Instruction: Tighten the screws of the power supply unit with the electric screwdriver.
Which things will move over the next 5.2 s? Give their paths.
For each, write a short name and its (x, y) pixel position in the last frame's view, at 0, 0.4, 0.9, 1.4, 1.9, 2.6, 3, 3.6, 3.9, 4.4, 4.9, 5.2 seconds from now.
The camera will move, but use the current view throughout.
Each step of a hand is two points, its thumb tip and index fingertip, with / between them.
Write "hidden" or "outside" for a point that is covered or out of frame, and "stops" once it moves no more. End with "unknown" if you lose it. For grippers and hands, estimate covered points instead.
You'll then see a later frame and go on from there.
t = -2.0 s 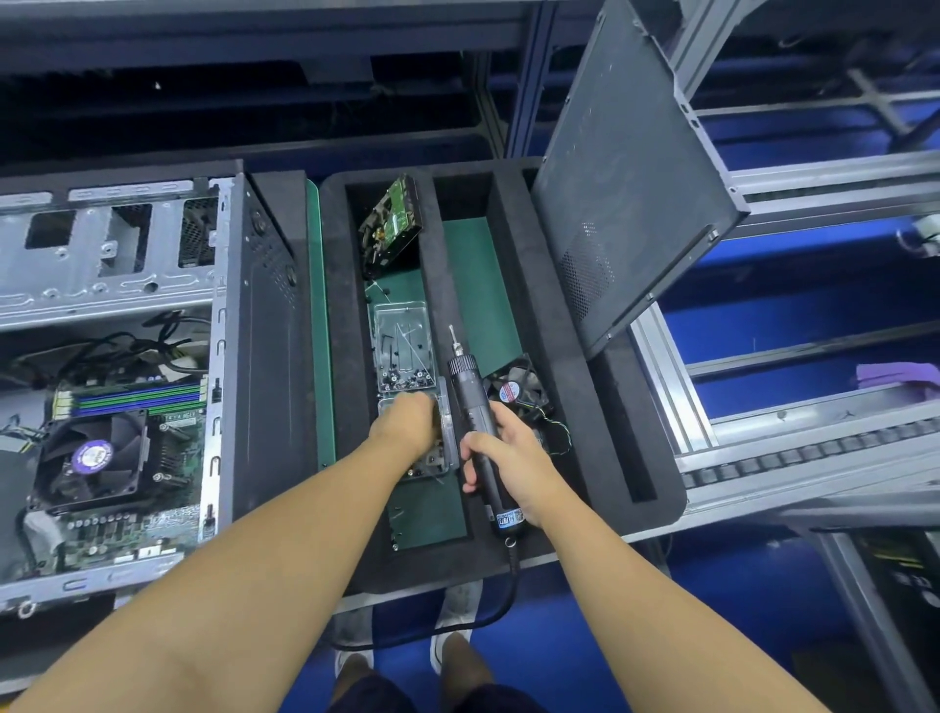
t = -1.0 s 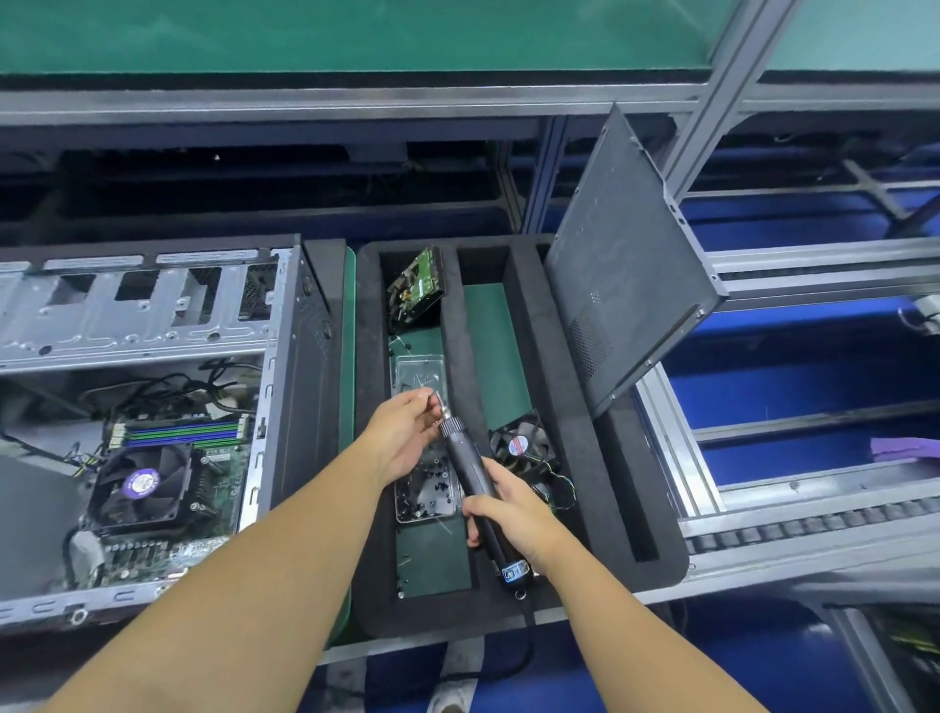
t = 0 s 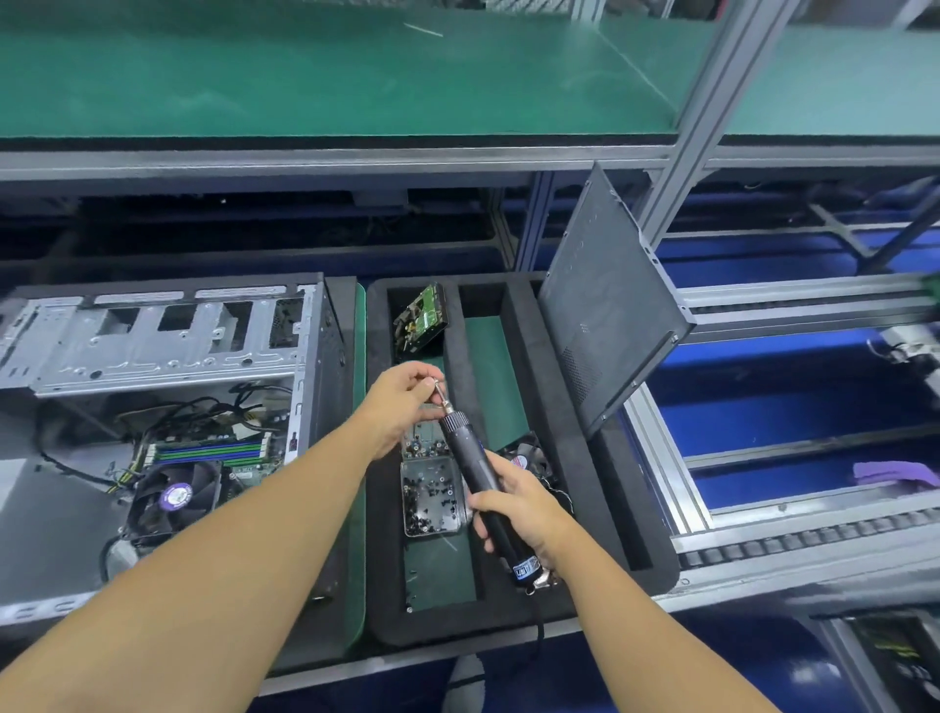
black electric screwdriver: (486, 491) (428, 513) (279, 610) (40, 691) outside outside outside outside outside outside outside outside
left hand: (429, 383)/(442, 382) (369, 372)/(382, 376) (219, 424)/(225, 446) (46, 460)/(68, 478) outside outside outside outside outside outside outside outside
right hand: (468, 500)/(462, 456) (390, 540)/(408, 474) (233, 628)/(279, 537) outside/(85, 572) outside outside outside outside outside outside outside outside

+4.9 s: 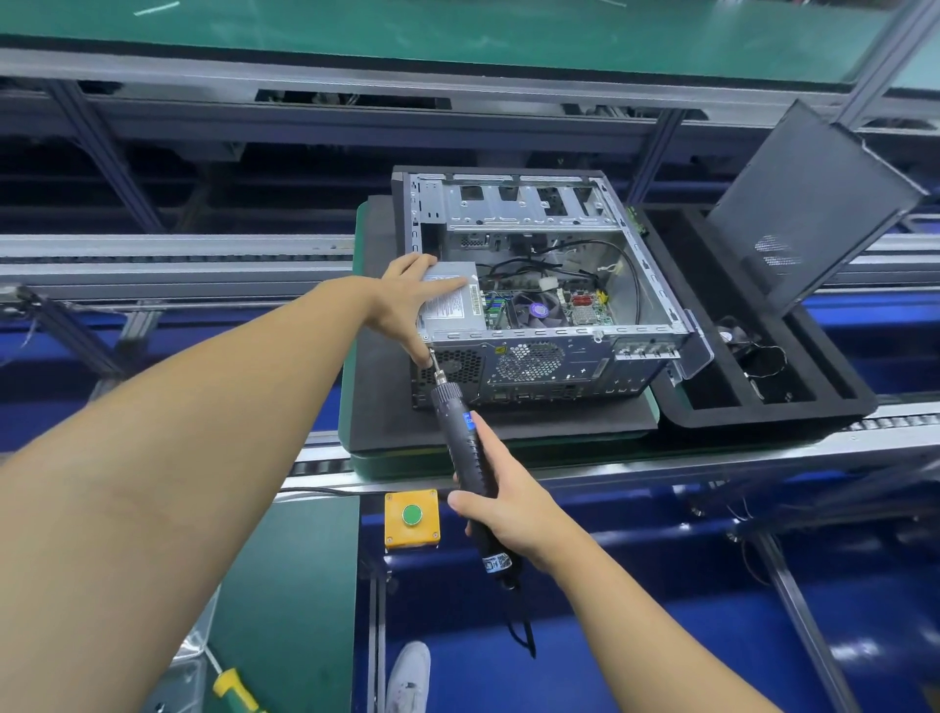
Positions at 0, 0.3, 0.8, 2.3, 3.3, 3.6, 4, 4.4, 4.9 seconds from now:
black electric screwdriver: (473, 475) (460, 479) (448, 474) (687, 409) (763, 325) (760, 325) (759, 328) (753, 325) (751, 291)
left hand: (426, 365)/(461, 275) (422, 361)/(459, 273) (416, 364)/(460, 274) (655, 273)/(639, 293) (661, 325)/(658, 327) (657, 347)/(653, 342) (645, 350)/(647, 349) (648, 349)/(651, 348) (675, 278)/(682, 279)
right hand: (450, 495)/(467, 405) (430, 492)/(444, 411) (417, 481)/(424, 419) (668, 411)/(667, 357) (753, 322)/(747, 293) (753, 320)/(739, 297) (753, 326)/(738, 301) (748, 324)/(732, 299) (742, 295)/(732, 259)

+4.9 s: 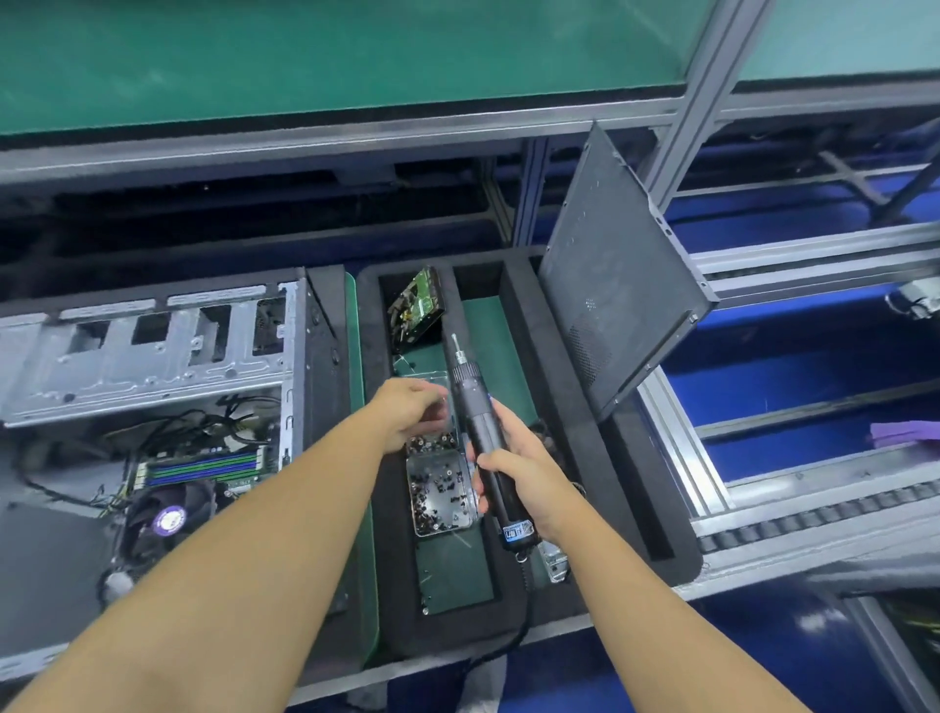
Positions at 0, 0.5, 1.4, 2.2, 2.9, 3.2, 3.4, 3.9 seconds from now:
black electric screwdriver: (492, 451) (407, 488) outside outside outside outside outside outside
open desktop computer case: (154, 463) (154, 463) (154, 463) (154, 463) (154, 463) (154, 463) (154, 463) (184, 465)
left hand: (441, 398)/(447, 401) (361, 350)/(370, 354) (105, 470)/(131, 461) (36, 531)/(95, 511) (44, 558)/(70, 508) outside/(46, 518) outside/(28, 563) (3, 606)/(44, 553)
right hand: (474, 463)/(472, 397) (382, 512)/(384, 417) outside/(135, 587) outside/(38, 658) outside outside outside outside

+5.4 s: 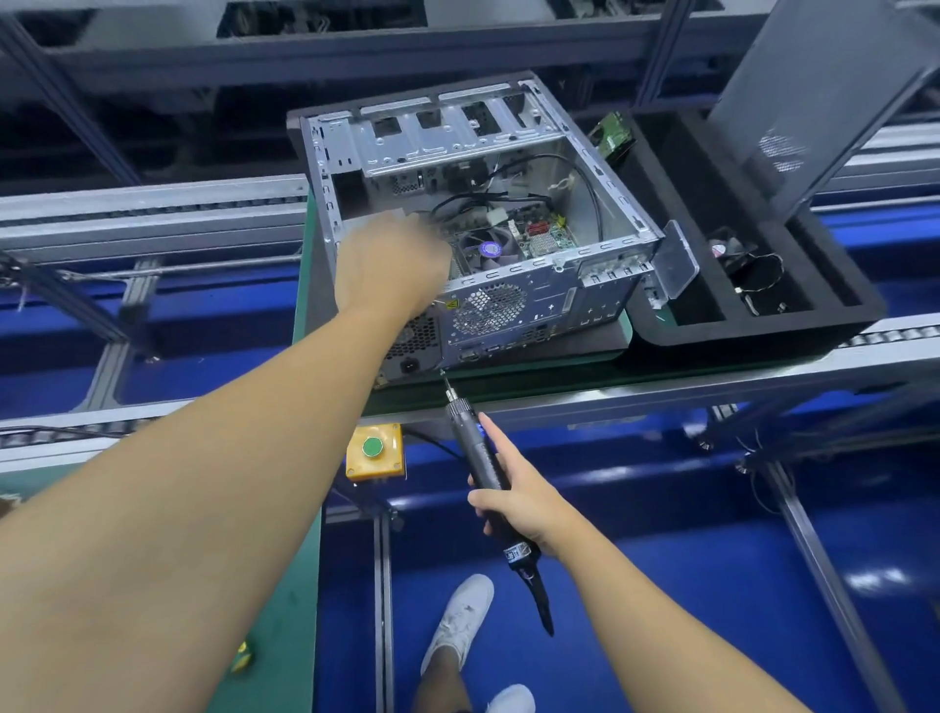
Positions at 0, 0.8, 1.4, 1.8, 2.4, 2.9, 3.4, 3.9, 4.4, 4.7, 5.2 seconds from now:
black electric screwdriver: (488, 476) (482, 474) (481, 471) (488, 474) (614, 468) (735, 340) (738, 277) (739, 259) (733, 268) (733, 273) (729, 252)
left hand: (430, 244)/(412, 287) (429, 243)/(414, 287) (429, 245)/(414, 287) (430, 245)/(415, 288) (500, 237)/(503, 239) (661, 165)/(671, 179) (640, 207)/(643, 215) (637, 250)/(639, 251) (627, 261)/(629, 259) (622, 258)/(630, 260) (651, 211)/(646, 221)
right hand: (471, 496)/(476, 411) (463, 491)/(473, 405) (460, 488)/(472, 401) (464, 493)/(478, 406) (585, 479)/(606, 391) (704, 349)/(741, 275) (712, 280)/(747, 223) (721, 262)/(744, 212) (715, 271)/(735, 223) (713, 273)/(732, 229) (712, 251)/(726, 211)

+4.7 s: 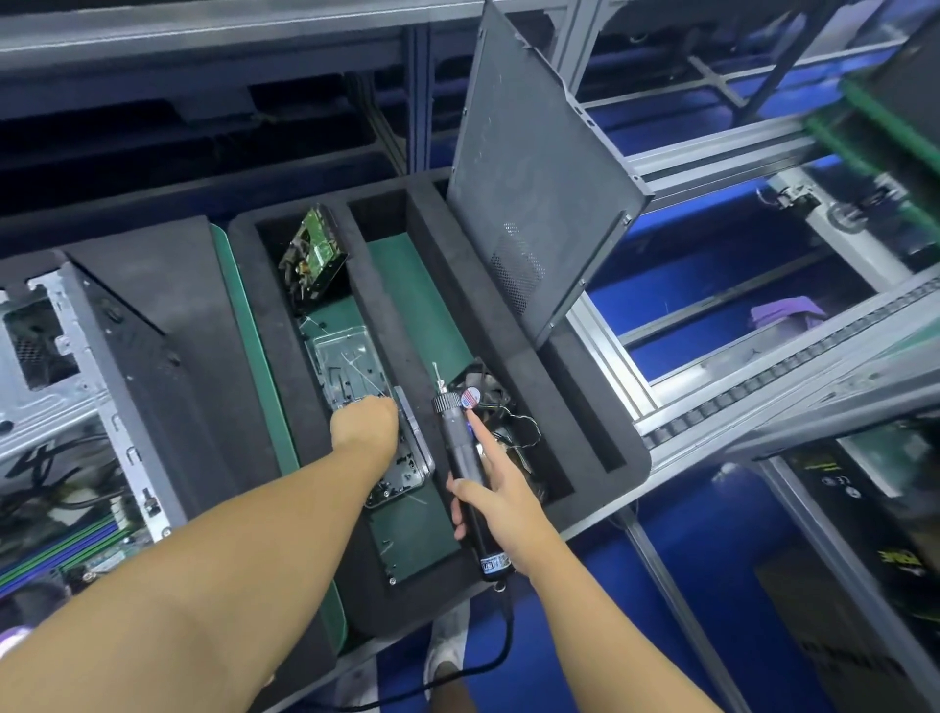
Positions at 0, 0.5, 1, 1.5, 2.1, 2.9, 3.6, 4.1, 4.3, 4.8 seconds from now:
black electric screwdriver: (472, 481) (452, 477) (412, 494) (418, 500) (410, 493) (409, 492) (417, 489) (429, 486) (429, 489) (485, 474)
left hand: (355, 436)/(373, 426) (366, 386)/(365, 396) (350, 334)/(365, 331) (357, 340)/(365, 351) (360, 335)/(372, 346) (340, 361)/(373, 339) (358, 353)/(360, 351) (363, 340)/(377, 336) (371, 342)/(381, 342) (366, 440)/(373, 435)
right hand: (450, 483)/(464, 411) (429, 481)/(444, 404) (382, 512)/(393, 405) (386, 516)/(401, 410) (383, 501)/(394, 401) (383, 513)/(392, 414) (394, 512)/(401, 412) (413, 499)/(407, 414) (413, 500)/(409, 415) (461, 482)/(478, 411)

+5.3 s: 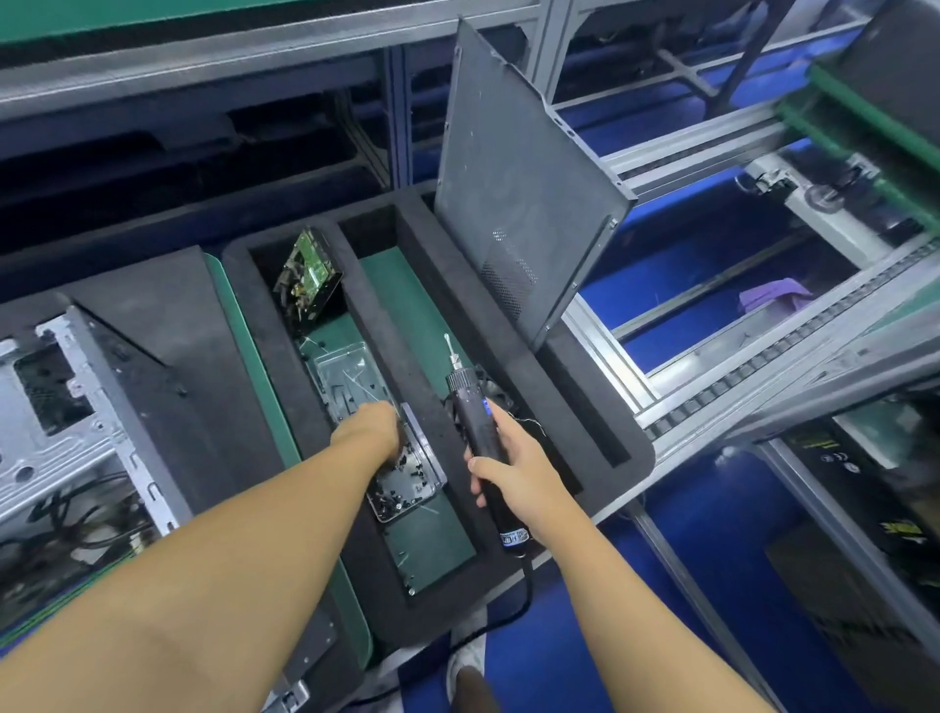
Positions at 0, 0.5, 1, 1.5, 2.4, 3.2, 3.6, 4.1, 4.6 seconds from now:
black electric screwdriver: (488, 456) (487, 458) (488, 458) (436, 486) (437, 523) (431, 558) (421, 685) outside outside
left hand: (381, 448)/(384, 437) (372, 445)/(385, 438) (395, 432)/(375, 429) (366, 344)/(372, 335) (360, 361)/(377, 356) (356, 392)/(384, 376) (333, 557)/(401, 483) outside outside
right hand: (470, 464)/(479, 396) (470, 466)/(476, 399) (469, 468)/(476, 399) (413, 499)/(404, 425) (405, 544)/(415, 445) (400, 585)/(406, 470) outside/(384, 573) outside outside

